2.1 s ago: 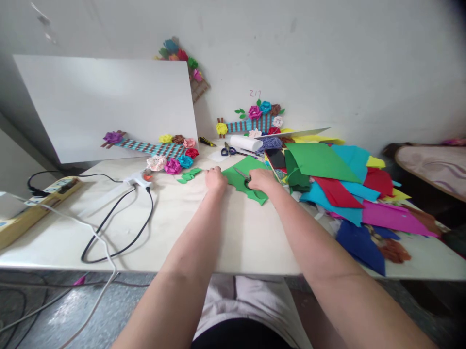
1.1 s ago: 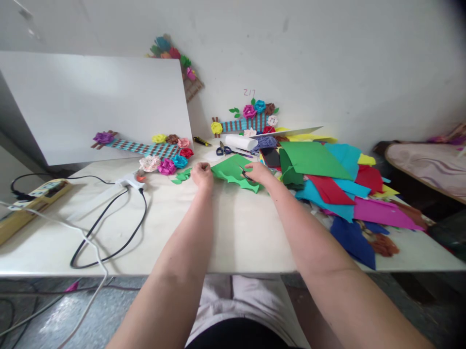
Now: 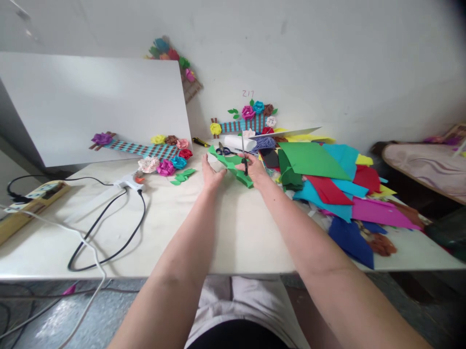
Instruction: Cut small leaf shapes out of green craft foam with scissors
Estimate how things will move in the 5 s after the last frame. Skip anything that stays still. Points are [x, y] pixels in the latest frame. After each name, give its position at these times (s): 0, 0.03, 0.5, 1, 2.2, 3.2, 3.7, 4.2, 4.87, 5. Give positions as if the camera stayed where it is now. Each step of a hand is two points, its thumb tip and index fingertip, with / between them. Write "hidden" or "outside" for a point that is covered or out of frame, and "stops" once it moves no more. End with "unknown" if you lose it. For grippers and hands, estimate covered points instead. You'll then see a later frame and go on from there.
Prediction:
black-handled scissors: [245, 160] [244, 160] [242, 159] [238, 162] [240, 165] [239, 170] [246, 178] [239, 176] [234, 178] [234, 177]
left hand: [224, 170]/[208, 153] [225, 170]/[207, 153] [229, 174]/[226, 156] unknown
right hand: [235, 164]/[238, 156] [235, 164]/[238, 156] [232, 164]/[236, 158] [231, 170]/[232, 162] [235, 161]/[232, 164] [234, 162]/[234, 171] [242, 171]/[244, 184] [235, 168]/[237, 183] [225, 173]/[229, 182] [225, 174]/[229, 181]

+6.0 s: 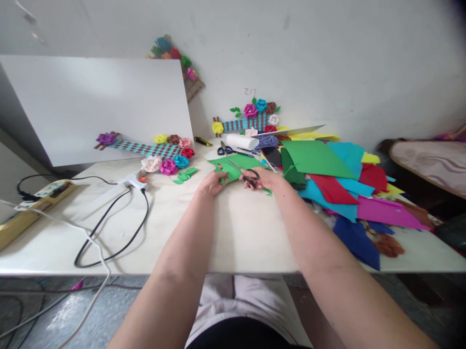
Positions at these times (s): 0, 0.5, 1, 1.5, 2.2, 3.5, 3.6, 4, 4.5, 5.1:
black-handled scissors: [245, 174] [245, 172] [245, 171] [252, 175] [245, 177] [239, 173] [242, 170] [247, 157] [243, 168] [238, 173]
green foam sheet with jagged edge: [235, 166] [234, 163] [233, 162] [233, 161] [233, 160] [233, 160] [235, 160] [231, 160] [233, 164] [248, 166]
left hand: [228, 174]/[223, 168] [226, 164]/[226, 167] [224, 166]/[222, 166] [219, 166]/[219, 164] [219, 165]/[218, 165] [220, 165]/[224, 163] [221, 166]/[226, 164] [235, 173]/[235, 174] [224, 160]/[225, 165] [228, 169]/[227, 167]
right hand: [240, 170]/[242, 180] [240, 165]/[239, 175] [240, 165]/[240, 173] [250, 172]/[249, 182] [242, 178]/[241, 183] [234, 175]/[237, 180] [238, 169]/[238, 176] [241, 155]/[241, 160] [234, 165]/[237, 171] [230, 169]/[235, 177]

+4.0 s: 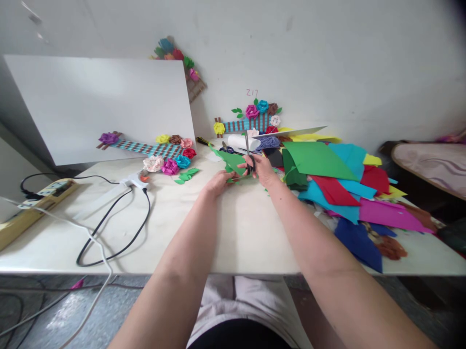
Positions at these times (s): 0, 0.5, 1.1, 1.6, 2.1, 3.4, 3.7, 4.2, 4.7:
black-handled scissors: [248, 158] [244, 168] [240, 173] [237, 179] [238, 179] [234, 177] [236, 175] [233, 174] [230, 176]
green foam sheet with jagged edge: [233, 161] [235, 164] [249, 167] [246, 166] [247, 168] stops
bunch of green foam offcuts: [221, 176] [221, 179] [221, 183] [223, 190] [226, 189] [227, 189] [230, 187] [226, 191] [224, 191]
left hand: [236, 174]/[237, 174] [225, 160]/[227, 165] [229, 170]/[229, 167] [220, 162]/[218, 166] [217, 164]/[219, 166] [219, 166]/[218, 167] [224, 166]/[218, 168] [222, 167]/[218, 169] [213, 163]/[212, 168]
right hand: [243, 156]/[242, 160] [235, 166]/[239, 171] [232, 170]/[237, 177] [228, 180]/[237, 185] [233, 176]/[235, 185] [227, 178]/[232, 183] [232, 170]/[234, 181] [226, 173]/[232, 180] [219, 180]/[229, 182]

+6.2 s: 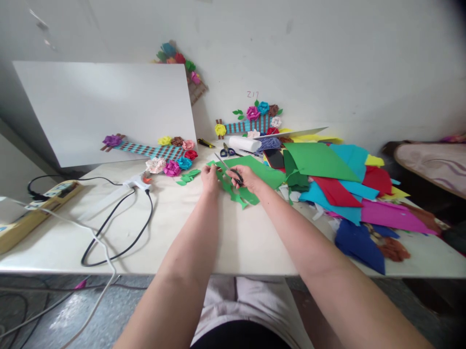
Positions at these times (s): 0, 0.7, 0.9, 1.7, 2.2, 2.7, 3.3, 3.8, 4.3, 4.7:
black-handled scissors: [232, 173] [242, 170] [241, 170] [242, 172] [242, 169] [243, 173] [244, 178] [238, 176] stops
bunch of green foam offcuts: hidden [221, 179] [218, 178] [214, 172] [215, 165] [211, 164] [210, 166] [216, 167] stops
right hand: [225, 172]/[229, 174] [234, 170]/[241, 175] [235, 169]/[240, 175] [233, 176]/[237, 174] [238, 178]/[240, 170] unknown

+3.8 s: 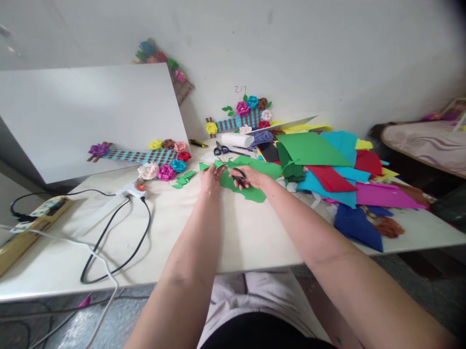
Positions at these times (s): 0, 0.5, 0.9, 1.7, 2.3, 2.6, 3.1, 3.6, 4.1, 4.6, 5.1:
black-handled scissors: [234, 174] [235, 172] [234, 173] [249, 159] [243, 170] [242, 168] [250, 154] [244, 174] [246, 172] [244, 171] [250, 167]
bunch of green foam offcuts: [210, 167] [211, 166] [212, 166] [216, 167] [219, 167] [227, 169] [217, 165] [206, 164] stops
left hand: [216, 162]/[213, 164] [214, 159]/[217, 158] [214, 162]/[218, 161] [223, 166]/[219, 166] [225, 167]/[223, 167] [234, 170]/[233, 169] [224, 163]/[222, 166] [207, 162]/[207, 163] [213, 162]/[212, 163] stops
right hand: [228, 169]/[231, 177] [226, 173]/[231, 178] [225, 174]/[232, 179] [241, 166]/[245, 162] [242, 180]/[241, 170] [241, 179]/[239, 170] [244, 162]/[247, 154] [241, 174]/[247, 177] [239, 175]/[246, 177] [237, 175]/[243, 176] [240, 167]/[243, 169]

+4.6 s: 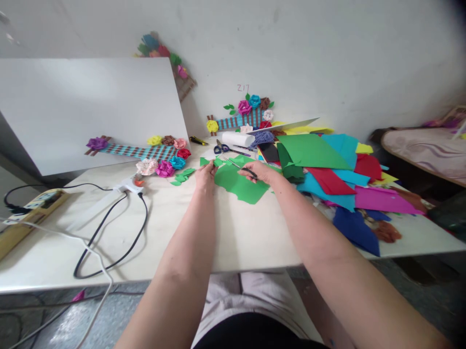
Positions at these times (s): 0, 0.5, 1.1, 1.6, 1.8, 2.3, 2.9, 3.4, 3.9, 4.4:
bunch of green foam offcuts: [211, 162] [210, 163] [212, 164] [214, 163] [214, 163] [224, 165] [230, 163] [230, 162] [258, 152] [283, 155]
left hand: [214, 161]/[212, 162] [213, 161]/[211, 163] [218, 162]/[214, 162] [219, 163]/[215, 162] [219, 163]/[212, 160] [231, 167]/[223, 158] [235, 164]/[229, 158] [235, 165]/[224, 155] [229, 160]/[221, 157] [223, 160]/[216, 158]
right hand: [236, 174]/[242, 176] [239, 166]/[243, 168] [252, 172]/[250, 170] [243, 171]/[242, 173] [243, 168]/[241, 171] [234, 172]/[237, 173] [234, 170]/[238, 163] [235, 169]/[239, 170] [260, 159]/[259, 162] [282, 161]/[284, 159]

